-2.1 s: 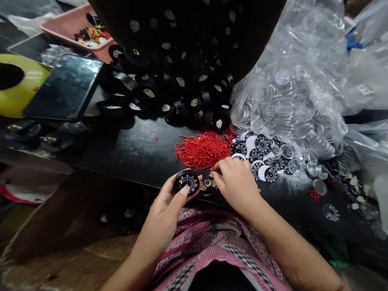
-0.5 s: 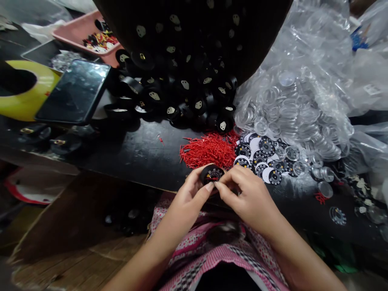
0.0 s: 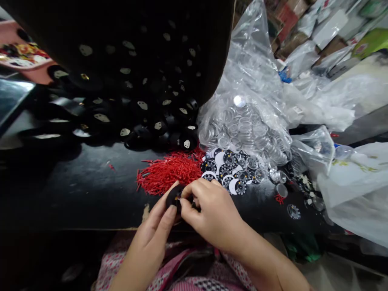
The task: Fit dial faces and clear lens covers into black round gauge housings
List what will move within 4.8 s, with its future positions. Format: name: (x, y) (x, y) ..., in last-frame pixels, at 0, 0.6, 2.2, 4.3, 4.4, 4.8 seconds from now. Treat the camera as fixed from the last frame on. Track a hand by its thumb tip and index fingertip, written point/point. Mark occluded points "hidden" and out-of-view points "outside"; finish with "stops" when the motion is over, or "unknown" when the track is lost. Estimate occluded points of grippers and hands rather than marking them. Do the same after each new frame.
black round gauge housing with dial: (178, 201) (183, 202) (75, 270) hidden hidden hidden
right hand: (185, 198)/(185, 202) (230, 148)/(228, 143) unknown

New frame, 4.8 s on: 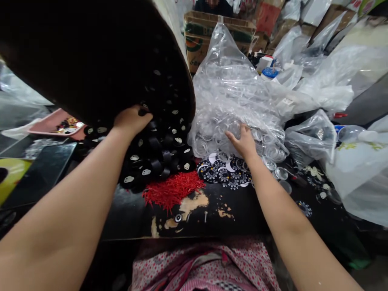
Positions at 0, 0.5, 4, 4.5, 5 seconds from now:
left hand: (154, 113)/(144, 113) (145, 127)/(144, 119) unknown
right hand: (227, 132)/(238, 122) (232, 156)/(230, 154) (216, 196)/(211, 193) (225, 213)/(215, 213) unknown

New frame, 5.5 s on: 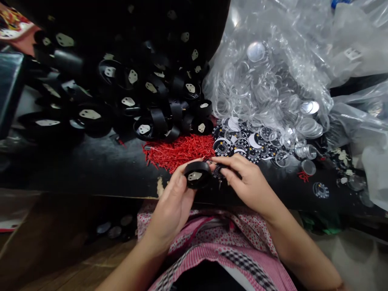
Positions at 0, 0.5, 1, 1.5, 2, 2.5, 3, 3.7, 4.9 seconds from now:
black round gauge housing: (198, 175) (202, 172) (213, 177) (187, 184) (174, 159) (187, 169) (181, 173) (197, 170) (199, 170)
black printed dial face: (219, 171) (223, 173) (216, 179) (189, 184) (176, 159) (188, 168) (183, 174) (200, 170) (200, 171)
left hand: (184, 171)/(198, 164) (194, 171)/(200, 159) (210, 182)/(212, 166) (186, 187)/(186, 175) (175, 160)/(176, 150) (183, 169)/(187, 161) (178, 172)/(186, 164) (200, 175)/(200, 162) (195, 172)/(198, 158)
right hand: (227, 167)/(216, 156) (227, 167)/(219, 163) (218, 170)/(220, 168) (213, 168)/(209, 167) (203, 158)/(206, 156) (211, 169)/(211, 171) (204, 173)/(207, 175) (207, 174)/(207, 181) (218, 153)/(217, 147)

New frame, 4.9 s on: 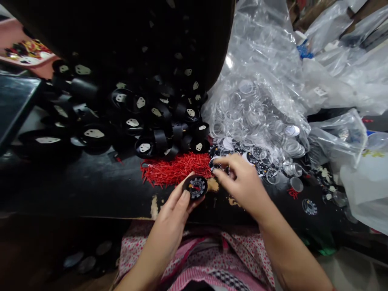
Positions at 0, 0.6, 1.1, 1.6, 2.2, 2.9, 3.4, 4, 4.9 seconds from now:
black round gauge housing: (195, 188) (200, 192) (187, 213) hidden hidden hidden hidden hidden hidden
black round gauge housing: (145, 146) (145, 146) (145, 146) (145, 146) (129, 173) (201, 184) (205, 193) (201, 188) (182, 195)
black printed dial face: hidden hidden hidden (214, 166) (223, 161) (202, 186) (207, 196) (203, 192) (182, 197)
clear round lens cover: (216, 165) (198, 191) (187, 212) hidden hidden hidden hidden hidden hidden
left hand: (192, 189)/(195, 175) (203, 190)/(205, 175) (185, 220)/(189, 199) (147, 147)/(129, 134) (133, 174)/(126, 160) (198, 186)/(200, 173) (207, 196)/(208, 183) (203, 193)/(203, 180) (186, 196)/(187, 185)
right hand: (214, 171)/(213, 165) (207, 187)/(198, 179) (192, 187)/(196, 201) (190, 205)/(190, 209) (228, 162)/(227, 160) (210, 178)/(208, 179) (208, 190)/(213, 185) (213, 190)/(209, 189) (214, 192)/(215, 197)

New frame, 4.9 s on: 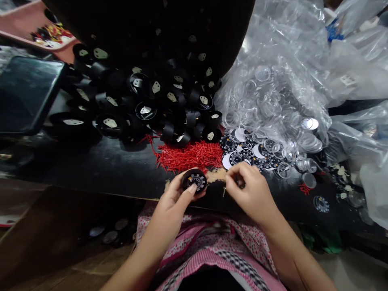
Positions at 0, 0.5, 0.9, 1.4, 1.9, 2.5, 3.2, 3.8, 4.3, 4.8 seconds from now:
black round gauge housing: (194, 182) (188, 182) (196, 175) (202, 176) (206, 176) (206, 179) (208, 179) (207, 183) (211, 177) (212, 175)
black printed dial face: (195, 183) (190, 182) (197, 175) (203, 176) (207, 177) (209, 181) (210, 180) (210, 179) (210, 178) (212, 176)
small red gauge needle: hidden hidden (216, 174) (216, 173) (210, 181) (210, 185) (211, 184) hidden hidden (210, 176)
left hand: (198, 182)/(199, 172) (194, 179)/(196, 174) (199, 174)/(202, 166) (202, 175)/(205, 170) (210, 177)/(208, 168) (210, 184)/(208, 172) (209, 185)/(206, 175) (207, 190)/(207, 175) (203, 177)/(206, 169) (204, 174)/(207, 167)
right hand: (225, 181)/(226, 185) (221, 168)/(222, 171) (219, 175)/(218, 178) (219, 175)/(221, 176) (214, 183)/(215, 188) (216, 186)/(216, 191) (216, 186)/(216, 191) (213, 191)/(219, 202) (216, 176)/(215, 184) (230, 155)/(229, 154)

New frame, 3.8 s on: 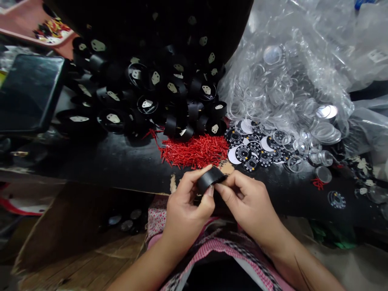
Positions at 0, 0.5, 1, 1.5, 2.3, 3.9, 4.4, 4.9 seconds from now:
black round gauge housing: (210, 179) (212, 173) (214, 171) (215, 167) (163, 210) hidden hidden hidden
black printed dial face: (213, 174) (213, 174) (215, 171) (216, 167) hidden hidden hidden hidden
clear round lens cover: hidden hidden (237, 152) (229, 162) (165, 213) hidden hidden hidden
clear round lens cover: hidden hidden hidden hidden hidden (320, 157) (370, 201) (371, 201)
left hand: (211, 185)/(210, 169) (207, 172)/(210, 163) (208, 169)/(211, 160) (210, 165)/(219, 159) (166, 201)/(171, 191) unknown
right hand: (217, 186)/(224, 197) (220, 170)/(220, 178) (235, 148)/(234, 146) (237, 152)/(230, 140) (232, 124)/(231, 106) (282, 154)/(277, 141) (379, 203)/(370, 197) (282, 188)/(275, 179)

